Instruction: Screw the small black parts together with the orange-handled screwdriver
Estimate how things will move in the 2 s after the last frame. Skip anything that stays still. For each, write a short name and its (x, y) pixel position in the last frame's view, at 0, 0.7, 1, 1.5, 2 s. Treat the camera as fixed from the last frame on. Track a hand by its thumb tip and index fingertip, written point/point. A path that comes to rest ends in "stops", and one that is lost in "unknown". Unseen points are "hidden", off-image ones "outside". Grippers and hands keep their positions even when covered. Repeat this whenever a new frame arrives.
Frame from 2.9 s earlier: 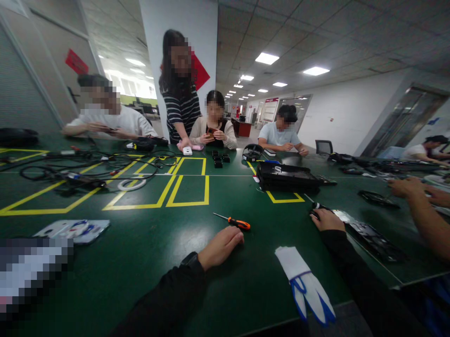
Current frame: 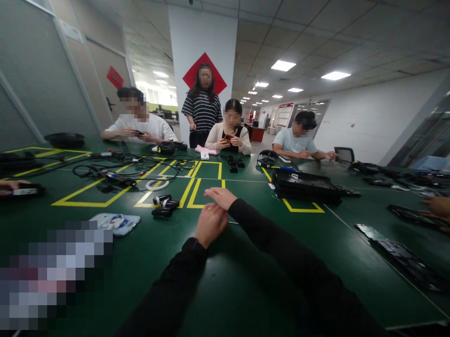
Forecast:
orange-handled screwdriver: (251, 226) (247, 218) (249, 215) (257, 228) (254, 227)
small black mouse-like device: (162, 213) (190, 207) (202, 205) (245, 219) (234, 216)
right hand: (205, 196)/(204, 198) (249, 219)/(248, 219) (247, 216)/(247, 211) (245, 220)/(246, 216) (249, 214)/(242, 213)

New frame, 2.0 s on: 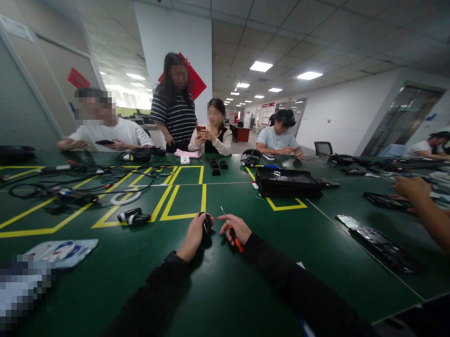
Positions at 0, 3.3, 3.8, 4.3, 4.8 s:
orange-handled screwdriver: (233, 233) (226, 229) (226, 229) (226, 229) (227, 224)
small black mouse-like device: (207, 225) (197, 227) (197, 224) (199, 225) (202, 220)

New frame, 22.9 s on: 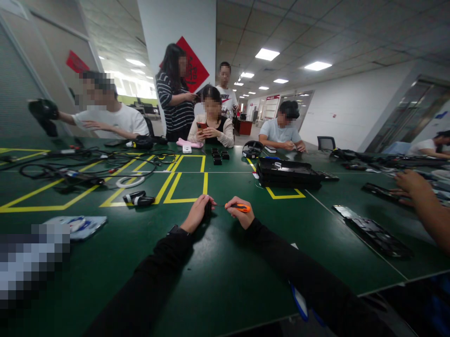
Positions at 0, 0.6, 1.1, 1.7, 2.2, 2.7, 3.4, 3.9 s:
orange-handled screwdriver: (233, 206) (234, 206) (223, 208) (226, 209) stops
small black mouse-like device: (208, 208) (209, 207) (199, 203) (202, 202) stops
left hand: (209, 196)/(214, 201) (212, 197)/(214, 201) (205, 197)/(205, 198) (207, 196)/(210, 192) (201, 194)/(210, 197) stops

